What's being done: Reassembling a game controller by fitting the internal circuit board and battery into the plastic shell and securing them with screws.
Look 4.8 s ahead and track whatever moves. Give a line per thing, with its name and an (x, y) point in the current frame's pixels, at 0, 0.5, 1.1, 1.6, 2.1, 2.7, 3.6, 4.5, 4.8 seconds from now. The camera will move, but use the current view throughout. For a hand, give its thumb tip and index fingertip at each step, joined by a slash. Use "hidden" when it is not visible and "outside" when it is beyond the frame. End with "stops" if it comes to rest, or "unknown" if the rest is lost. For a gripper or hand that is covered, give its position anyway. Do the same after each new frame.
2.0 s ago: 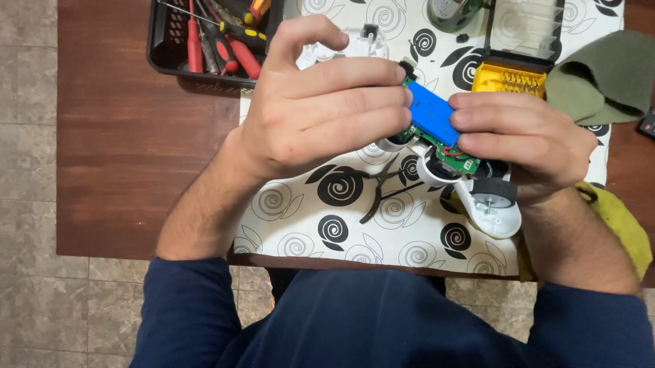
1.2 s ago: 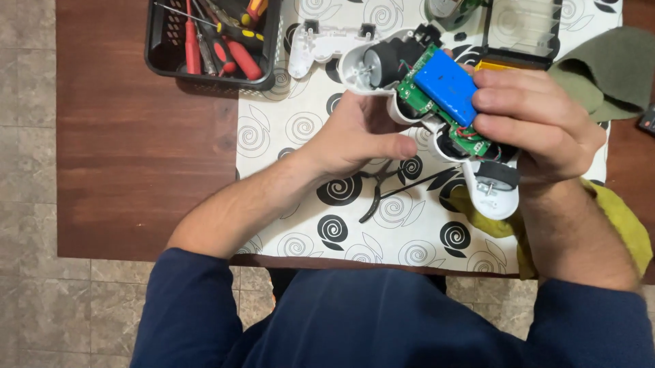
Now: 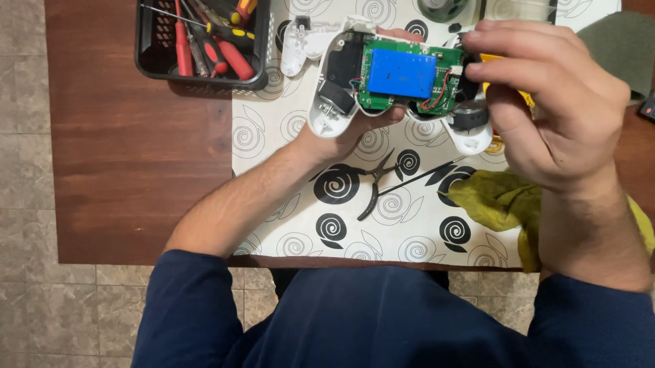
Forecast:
open white game controller with green circuit board and blue battery: (402, 79) (396, 70) (417, 89) (410, 76) (410, 70) (404, 70) (401, 75) (390, 70) (386, 73)
left hand: (391, 83)/(405, 46) (395, 103)/(392, 57) (412, 121)/(397, 70) (407, 96)/(394, 63) (386, 79)/(395, 65) (366, 76)/(398, 59) (386, 110)/(405, 48) (354, 99)/(392, 29) (353, 104)/(388, 36)
right hand: (498, 70)/(475, 72) (441, 59)/(424, 62) (424, 83)/(416, 69) (422, 60)/(409, 47) (425, 50)/(415, 34) (419, 57)/(417, 34) (400, 83)/(406, 62) (423, 93)/(426, 51) (413, 98)/(419, 58)

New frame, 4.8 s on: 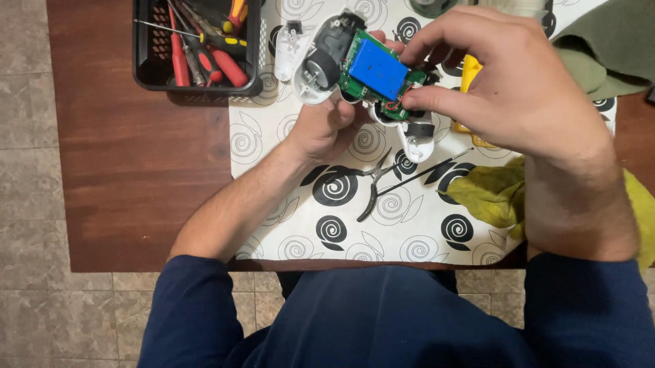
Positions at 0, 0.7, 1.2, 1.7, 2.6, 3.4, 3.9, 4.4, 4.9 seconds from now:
open white game controller with green circuit board and blue battery: (375, 75) (358, 51) (349, 60) (324, 43) (340, 54) (347, 62) (357, 58) (356, 55) (364, 62)
left hand: (343, 107)/(378, 37) (349, 63)/(372, 50) (358, 68)/(363, 52) (338, 47)/(336, 30) (350, 62)/(346, 42) (358, 78)/(361, 58) (348, 75)/(349, 30) (350, 78)/(343, 47) (356, 87)/(350, 48)
right hand: (402, 98)/(405, 58) (410, 97)/(407, 39) (410, 98)/(404, 42) (362, 114)/(389, 68) (383, 74)/(396, 19) (378, 79)/(385, 47) (395, 63)/(400, 35) (391, 55)/(401, 18) (401, 64)/(419, 2)

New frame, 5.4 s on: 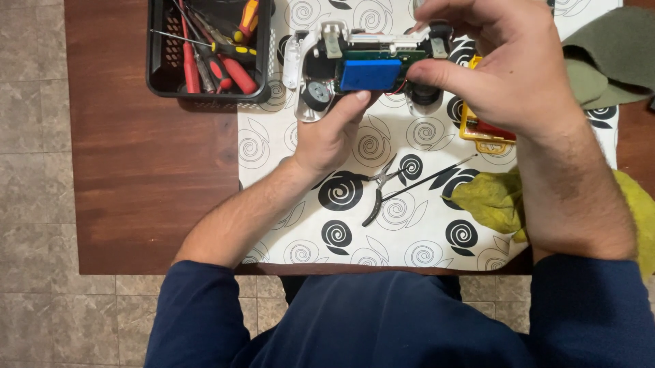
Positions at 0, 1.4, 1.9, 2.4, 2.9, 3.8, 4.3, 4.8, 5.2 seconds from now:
open white game controller with green circuit board and blue battery: (372, 70) (367, 64) (372, 67) (369, 67) (364, 63) (362, 62) (357, 60) (358, 63) (354, 87)
left hand: (365, 94)/(358, 57) (363, 79)/(353, 56) (366, 78)/(361, 60) (383, 90)/(371, 61) (379, 85)/(363, 53) (378, 83)/(361, 54) (372, 81)/(358, 55) (371, 85)/(359, 53) (362, 111)/(352, 66)
right hand: (407, 70)/(423, 17) (406, 45)/(401, 28) (405, 60)/(396, 41) (403, 59)/(397, 41) (413, 44)/(396, 41) (409, 79)/(396, 51) (412, 73)/(404, 44) (417, 71)/(415, 45) (429, 42)/(424, 24)

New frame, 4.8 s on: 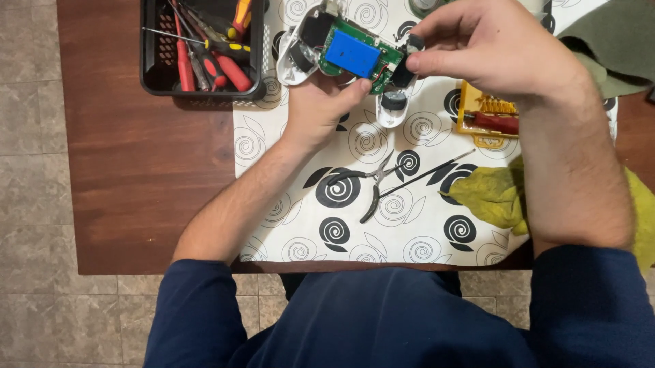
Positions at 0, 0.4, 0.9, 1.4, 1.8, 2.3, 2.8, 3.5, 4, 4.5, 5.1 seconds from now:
open white game controller with green circuit board and blue battery: (353, 57) (350, 82) (341, 134) (338, 151) (349, 150) (352, 144) (386, 124) (412, 117) (388, 117) (390, 143) (390, 145)
small black shoulder button: hidden hidden hidden hidden hidden hidden (449, 21) (431, 48) (459, 53) (455, 89) (447, 87)
left hand: (367, 80)/(354, 47) (359, 106)/(348, 61) (338, 152)/(346, 116) (330, 174)/(352, 100) (342, 171)/(364, 131) (346, 164)/(363, 124) (381, 144)/(390, 116) (425, 105)/(423, 79) (410, 87)/(401, 53) (412, 121)/(408, 71) (415, 122)/(420, 81)
right hand: (413, 65)/(411, 38) (425, 35)/(420, 16) (401, 42)/(388, 36) (406, 45)/(399, 48) (409, 37)/(410, 22) (422, 37)/(427, 25) (482, 32)/(478, 16) (435, 57)/(427, 45) (448, 59)/(447, 43) (452, 92)/(458, 80) (442, 94)/(453, 75)

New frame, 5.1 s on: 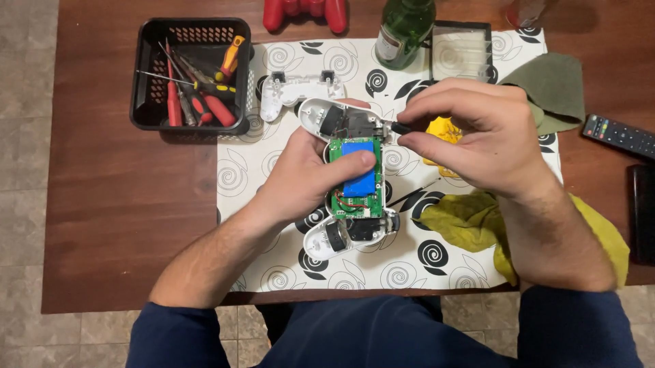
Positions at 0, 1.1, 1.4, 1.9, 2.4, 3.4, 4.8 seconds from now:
small black shoulder button: (400, 128) (399, 125) (406, 121) (410, 109) (411, 123) (417, 114) (403, 119)
right hand: (397, 133)/(404, 118) (400, 128)/(405, 116) (406, 121)/(412, 106) (400, 128)/(402, 95) (413, 133)/(406, 104) (401, 122)/(409, 108) (392, 129)/(407, 102)

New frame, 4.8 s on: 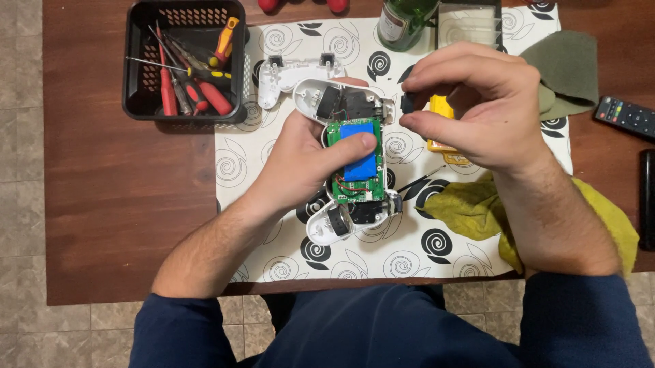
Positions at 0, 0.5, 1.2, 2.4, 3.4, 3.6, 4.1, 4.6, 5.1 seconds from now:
small black shoulder button: (407, 103) (409, 98) (394, 110) (390, 109) (400, 126) stops
left hand: (374, 138)/(374, 98) (375, 137)/(380, 104) (375, 138)/(376, 103) (374, 136)/(381, 109) (375, 147)/(387, 116) (376, 148)/(388, 119) (375, 148)/(386, 126) (377, 150)/(388, 118) (376, 149)/(390, 115)
right hand: (396, 114)/(411, 85) (399, 110)/(414, 98) (390, 115)/(404, 112) (394, 119)/(403, 91) (404, 126)/(396, 108) stops

